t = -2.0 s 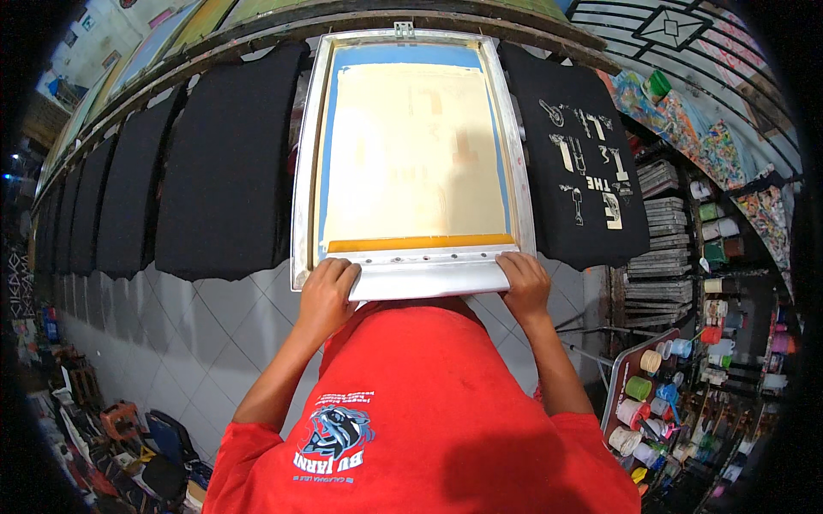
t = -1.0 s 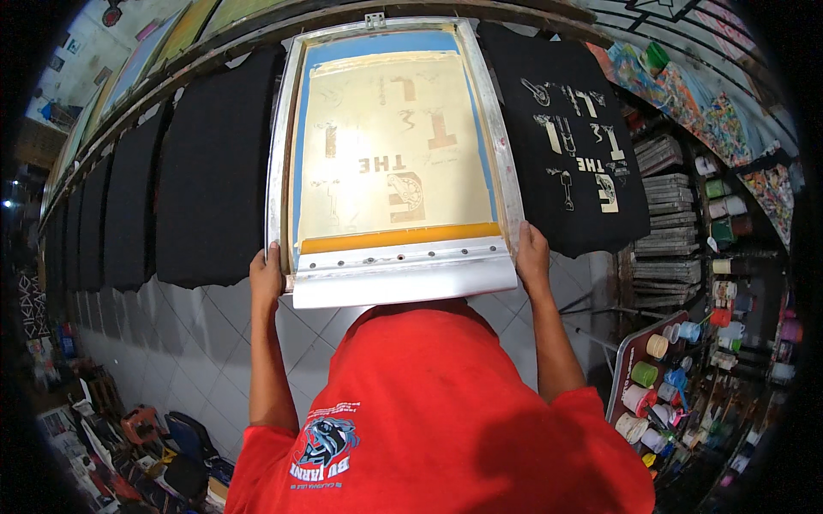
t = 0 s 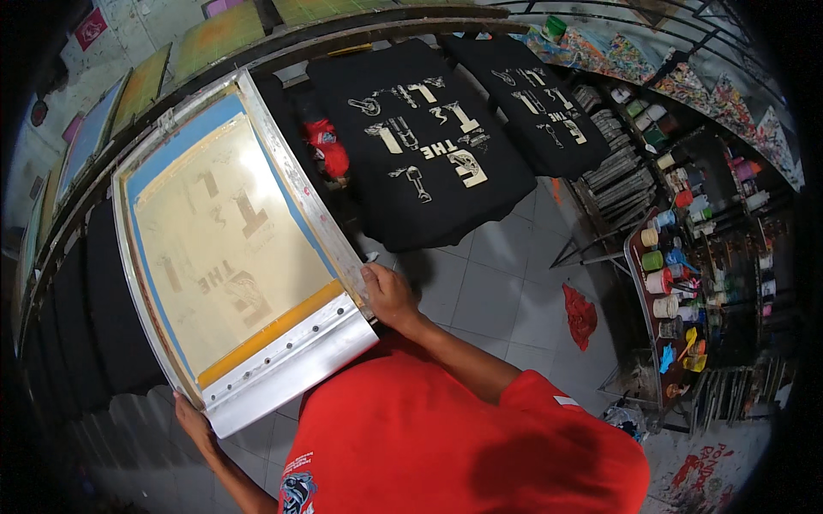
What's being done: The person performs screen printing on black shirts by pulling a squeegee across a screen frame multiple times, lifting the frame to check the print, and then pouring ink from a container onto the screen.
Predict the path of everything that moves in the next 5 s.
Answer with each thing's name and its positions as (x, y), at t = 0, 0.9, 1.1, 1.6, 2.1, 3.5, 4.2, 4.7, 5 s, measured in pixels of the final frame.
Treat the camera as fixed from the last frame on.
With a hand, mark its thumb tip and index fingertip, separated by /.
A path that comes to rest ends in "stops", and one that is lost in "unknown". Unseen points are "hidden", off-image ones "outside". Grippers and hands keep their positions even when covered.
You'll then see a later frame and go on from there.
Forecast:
metal squeegee with yellow blade: (288, 362) (278, 351) (277, 350) (274, 349) (279, 348) (284, 347) (267, 355) stops
left hand: (174, 391)/(184, 386) (173, 369)/(187, 372) (173, 368)/(187, 372) (170, 364)/(184, 368) (174, 362)/(188, 365) (180, 363)/(186, 355) (162, 373)/(173, 363) stops
right hand: (364, 270)/(363, 272) (361, 268)/(361, 273) (365, 266)/(365, 272) (371, 261)/(374, 271) (373, 261)/(377, 270) (384, 265)/(378, 272) (358, 286)/(353, 281) stops

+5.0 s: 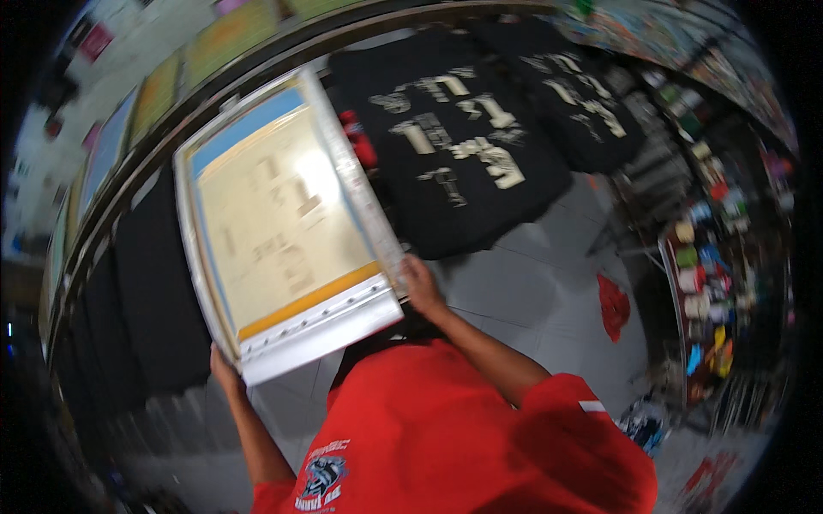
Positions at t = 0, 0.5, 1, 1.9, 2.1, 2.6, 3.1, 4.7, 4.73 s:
aluminium screen printing frame: (283, 216) (293, 216) (304, 207) (293, 213) (295, 212) (285, 219) stops
metal squeegee with yellow blade: (319, 326) (325, 325) (331, 323) (318, 329) (314, 326) (301, 313) (233, 159) (285, 295) (285, 296)
left hand: (212, 345)/(222, 338) (223, 344)/(231, 336) (232, 344)/(234, 335) (224, 350)/(226, 342) (227, 346)/(228, 337) (229, 342)/(212, 321) (187, 207)/(186, 194) (237, 333)/(233, 325) (238, 334)/(234, 326)
right hand: (401, 262)/(398, 257) (423, 254)/(416, 249) (440, 272)/(438, 260) (397, 327)/(375, 301) (395, 314)/(373, 293) (370, 286)/(360, 269) (296, 128)/(293, 117) (356, 267)/(356, 256) (357, 268)/(356, 256)

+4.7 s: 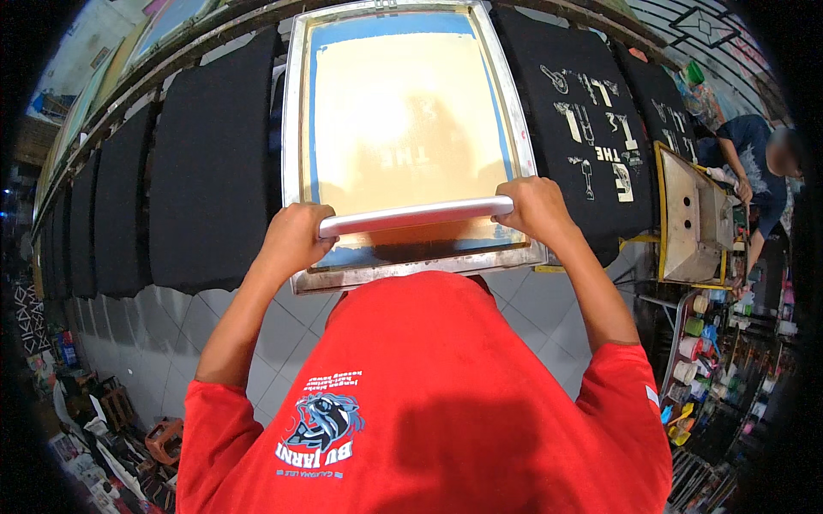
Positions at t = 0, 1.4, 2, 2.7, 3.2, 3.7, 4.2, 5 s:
metal squeegee with yellow blade: (415, 215) (405, 153) (400, 35) (420, 231) (418, 229) (400, 80) (400, 81) (422, 258)
left hand: (329, 239)/(326, 228) (322, 177)/(329, 160) (322, 55)/(323, 44) (337, 259)/(340, 235) (333, 253)/(337, 231) (325, 106)/(329, 90) (312, 108)/(312, 92) (343, 283)/(322, 250)
right hand: (502, 215)/(506, 204) (492, 147)/(485, 138) (477, 49)/(481, 39) (508, 238)/(502, 217) (508, 230)/(499, 210) (476, 88)/(470, 70) (488, 90)/(491, 75) (518, 258)/(532, 231)

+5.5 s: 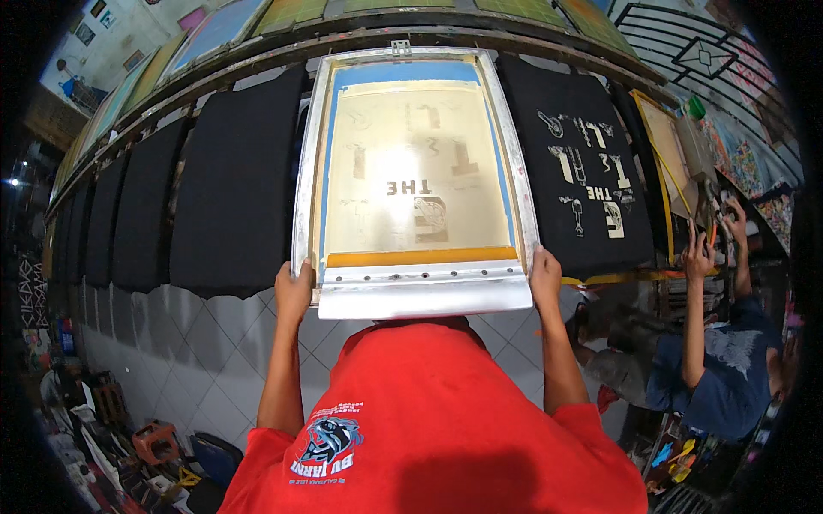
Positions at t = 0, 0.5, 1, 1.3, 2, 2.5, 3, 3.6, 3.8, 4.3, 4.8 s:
aluminium screen printing frame: (411, 173) (400, 164) (382, 167) (385, 162) (389, 163) (380, 168) (390, 164) (389, 171) stops
metal squeegee with yellow blade: (423, 287) (420, 279) (405, 270) (410, 264) (413, 273) (410, 277) (409, 266) (415, 251) (413, 231) (384, 95) (397, 188)
left hand: (306, 261)/(299, 266) (305, 265)/(301, 273) (301, 268)/(296, 275) (306, 261)/(303, 271) (311, 264)/(308, 270) (291, 285)/(295, 283) (307, 276)/(306, 271) (359, 273)/(354, 248) (345, 249)/(343, 235) (323, 106)/(327, 95) (334, 211)/(333, 197)
right hand: (539, 247)/(533, 257) (526, 239)/(520, 248) (494, 232)/(488, 242) (501, 229)/(495, 238) (502, 232)/(495, 243) (479, 283)/(486, 259) (483, 273)/(477, 254) (478, 252)/(473, 240) (483, 229)/(478, 218) (432, 96)/(437, 86) (456, 190)/(455, 175)

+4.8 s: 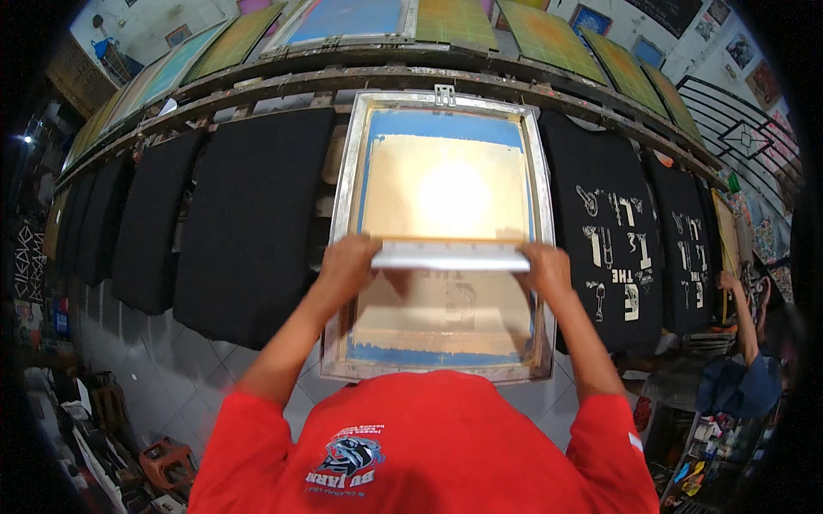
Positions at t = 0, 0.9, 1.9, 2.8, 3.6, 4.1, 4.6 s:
metal squeegee with yellow blade: (450, 256) (445, 338) (448, 243) (453, 342) (443, 365) (448, 273) (454, 130)
left hand: (371, 267)/(373, 251) (362, 342)/(366, 329) (367, 253)/(378, 233) (363, 343)/(370, 328) (363, 369)/(370, 353) (372, 278)/(381, 264) (386, 142)/(385, 131)
right hand: (518, 270)/(519, 251) (519, 342)/(523, 329) (525, 251)/(518, 236) (531, 349)/(532, 333) (521, 373)/(520, 358) (529, 282)/(523, 269) (514, 151)/(519, 137)

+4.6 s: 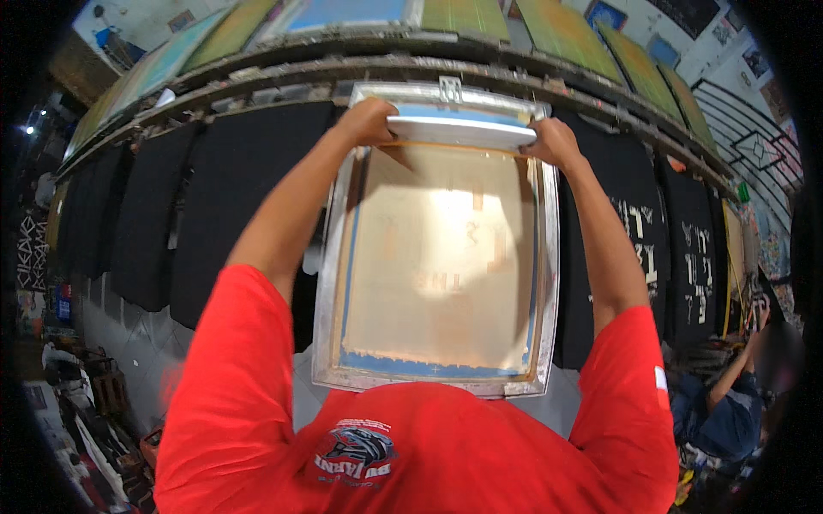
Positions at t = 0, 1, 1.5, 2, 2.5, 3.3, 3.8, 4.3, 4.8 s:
aluminium screen printing frame: (441, 238) (441, 238) (465, 244) (462, 246) (435, 257) (440, 264) (440, 262) (440, 259) (431, 258)
metal squeegee with yellow blade: (460, 131) (461, 388) (457, 377) (456, 384) (441, 384) (446, 382) (453, 378) (450, 377) (446, 389)
left hand: (387, 141)/(386, 128) (390, 398)/(379, 370) (330, 328)/(334, 329) (319, 336)/(327, 335) (295, 350)/(308, 353) (311, 346)/(313, 353) (324, 350)/(323, 356) (324, 348)/(324, 354) (300, 358)/(313, 356)
right hand: (523, 156)/(529, 141) (543, 401)/(560, 380) (576, 360)/(574, 362) (578, 361)/(570, 359) (550, 347)/(543, 351) (555, 350)/(547, 351) (565, 344)/(559, 346) (559, 340)/(552, 342) (526, 402)/(542, 379)

